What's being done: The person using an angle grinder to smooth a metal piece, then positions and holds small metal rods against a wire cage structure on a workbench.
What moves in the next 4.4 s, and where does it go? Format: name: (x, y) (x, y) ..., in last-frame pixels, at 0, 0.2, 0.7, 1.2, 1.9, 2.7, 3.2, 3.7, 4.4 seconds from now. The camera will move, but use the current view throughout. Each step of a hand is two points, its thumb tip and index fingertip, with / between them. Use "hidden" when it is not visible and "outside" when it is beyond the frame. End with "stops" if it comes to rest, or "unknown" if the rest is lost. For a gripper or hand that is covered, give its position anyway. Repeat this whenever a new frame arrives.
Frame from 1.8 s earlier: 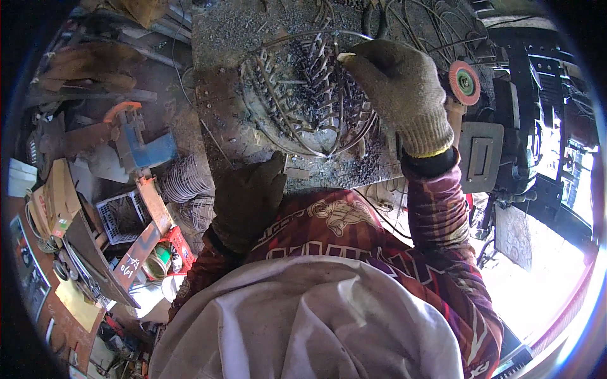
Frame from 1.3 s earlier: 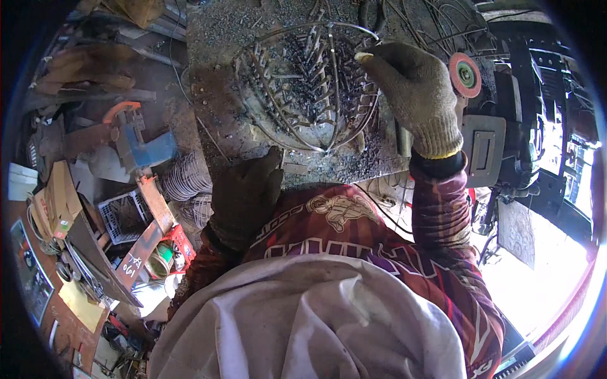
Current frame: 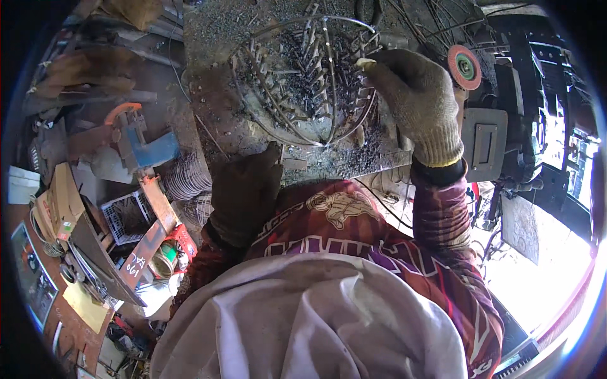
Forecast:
white chalk piece: (364, 63) (352, 70) (352, 71) (349, 70) (340, 87) (346, 84) (349, 104) (354, 99) (361, 106)
right hand: (369, 66)/(371, 66) (354, 75)/(359, 74) (351, 76)/(355, 71) (351, 77)/(356, 74) (341, 93)/(347, 92) (348, 89)/(354, 85) (352, 108)/(355, 108) (350, 106)/(356, 106) (363, 111)/(367, 110)

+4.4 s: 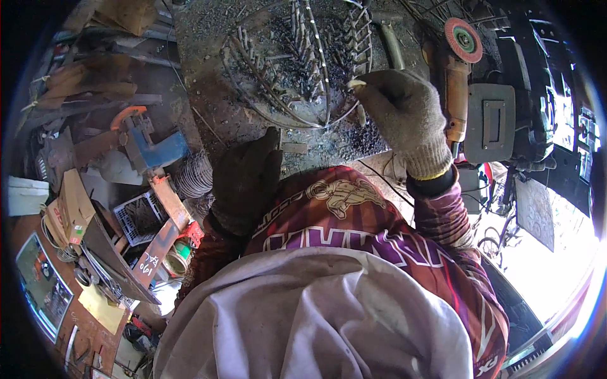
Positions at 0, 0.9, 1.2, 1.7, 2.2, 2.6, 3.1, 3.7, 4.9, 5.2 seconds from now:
white chalk piece: (356, 83) (339, 96) (343, 91) (339, 109) (332, 107) (339, 108) (368, 107) (378, 116) (401, 100) (401, 100)
small flat metal gauge with rod: (294, 147) (294, 147) (294, 147) (294, 147) (294, 147) (294, 147) (294, 147) (294, 147) (295, 141) (312, 111)
left hand: (277, 155)/(274, 133) (276, 157)/(277, 135) (273, 154)/(275, 135) (271, 154)/(275, 133) (272, 156)/(274, 136) (272, 154)/(274, 134) (278, 156)/(274, 127) (269, 158)/(253, 126) (284, 149)/(286, 134) (302, 120)/(296, 109)
right hand: (357, 88)/(363, 87) (344, 101)/(350, 98) (344, 97)/(349, 91) (339, 115)/(345, 106) (333, 111)/(339, 108) (339, 113)/(347, 107) (368, 114)/(371, 110) (373, 121)/(374, 112) (358, 116)/(366, 114) (368, 121)/(371, 110)

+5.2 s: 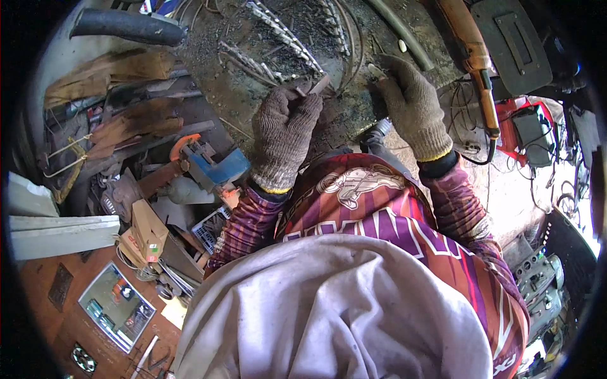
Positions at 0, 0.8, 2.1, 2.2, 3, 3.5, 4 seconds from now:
white chalk piece: (402, 45) (402, 45) (402, 45) (403, 45) (394, 42) (336, 81) (346, 78)
small flat metal gauge with rod: (318, 87) (318, 82) (293, 122) (301, 125) stops
flat pale oval chalk sliver: (376, 71) (342, 85) (344, 115) stops
left hand: (315, 98)/(308, 91) (314, 91)/(306, 86) (287, 133)/(281, 123) (296, 136)/(287, 125) (301, 137)/(289, 128) stops
right hand: (380, 78)/(380, 67) (344, 98)/(344, 84) (374, 81)/(375, 75) (398, 54)/(401, 49) (390, 51)/(393, 43) (342, 88)/(337, 74) (354, 81)/(352, 69)

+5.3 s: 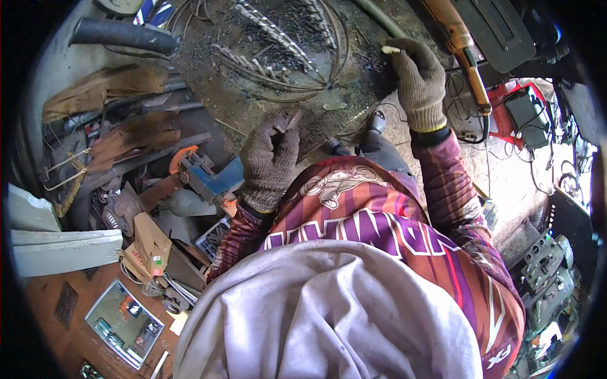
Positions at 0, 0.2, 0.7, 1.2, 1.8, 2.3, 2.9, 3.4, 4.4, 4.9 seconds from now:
white chalk piece: (390, 49) (379, 47) (366, 65) (350, 61) (357, 54) (367, 49) (333, 69) (297, 94) (219, 60) (219, 63)
small flat metal gauge with rod: (294, 120) (283, 119) (270, 117) (266, 112) (262, 106) (224, 73) (224, 56) (238, 58) (232, 65) (234, 65)
left hand: (292, 134)/(283, 123) (281, 133)/(271, 123) (271, 124)/(267, 123) (268, 117)/(264, 118) (259, 115)/(251, 109) (213, 84)/(215, 73) (219, 62)/(222, 60) (230, 68)/(234, 65) (222, 74)/(235, 74) (224, 74)/(234, 72)
right hand: (395, 50)/(386, 42) (387, 43)/(373, 40) (364, 70)/(351, 61) (347, 66)/(338, 58) (357, 58)/(349, 51) (368, 61)/(375, 39) (336, 109)/(336, 95) (303, 110)/(309, 96) (228, 72)/(239, 61) (230, 72)/(240, 64)

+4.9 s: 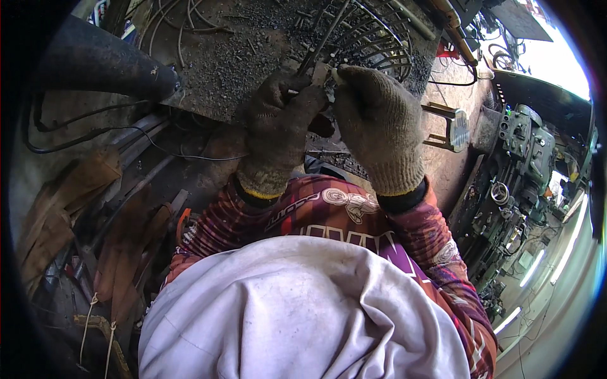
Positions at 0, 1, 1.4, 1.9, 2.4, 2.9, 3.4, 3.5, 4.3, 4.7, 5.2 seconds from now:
white chalk piece: (337, 74) (330, 67) (345, 76) (361, 86) (345, 86) (360, 88) (354, 81) (351, 78) (342, 72) (358, 81) (375, 93)
small flat metal gauge with rod: (320, 75) (319, 73) (316, 71) (321, 86) (321, 86) (326, 80) (328, 78) (328, 77) (328, 77) (327, 79) (342, 88)
left hand: (319, 88)/(312, 85) (317, 79)/(318, 88) (315, 82)/(310, 82) (315, 101)/(307, 95) (320, 101)/(310, 96) (325, 96)/(316, 91) (330, 91)/(318, 90) (329, 90)/(318, 89) (334, 91)/(320, 88) (328, 96)/(316, 89) (342, 107)/(325, 102)
right hand: (343, 84)/(346, 72) (335, 83)/(335, 71) (326, 87)/(326, 79) (369, 95)/(371, 85) (359, 100)/(356, 86) (372, 105)/(364, 88) (358, 89)/(360, 77) (357, 85)/(360, 75) (342, 85)/(346, 78) (343, 94)/(347, 88) (377, 101)/(384, 93)

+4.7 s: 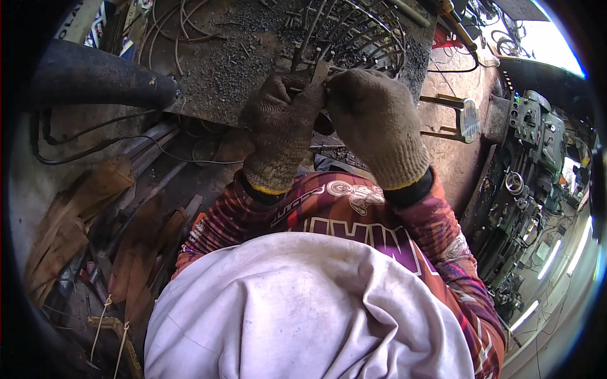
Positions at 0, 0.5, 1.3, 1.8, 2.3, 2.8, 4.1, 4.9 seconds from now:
white chalk piece: (349, 73) (369, 83) (348, 70) (373, 87) (374, 83) (361, 75) (376, 80) (396, 89)
small flat metal gauge with rod: (320, 74) (335, 81) (334, 76) (338, 89) (346, 81) (345, 79) (358, 83) (357, 94)
left hand: (322, 90)/(311, 85) (336, 100)/(321, 97) (338, 84)/(326, 92) (338, 100)/(325, 104) (349, 97)/(335, 95) (348, 92)/(332, 94) (359, 94)/(348, 101) (355, 108)/(344, 108)
right hand: (335, 87)/(340, 81) (371, 91)/(378, 82) (353, 81)/(354, 70) (380, 98)/(380, 88) (381, 95)/(384, 84) (365, 85)/(367, 74) (381, 91)/(385, 81) (398, 101)/(398, 94)

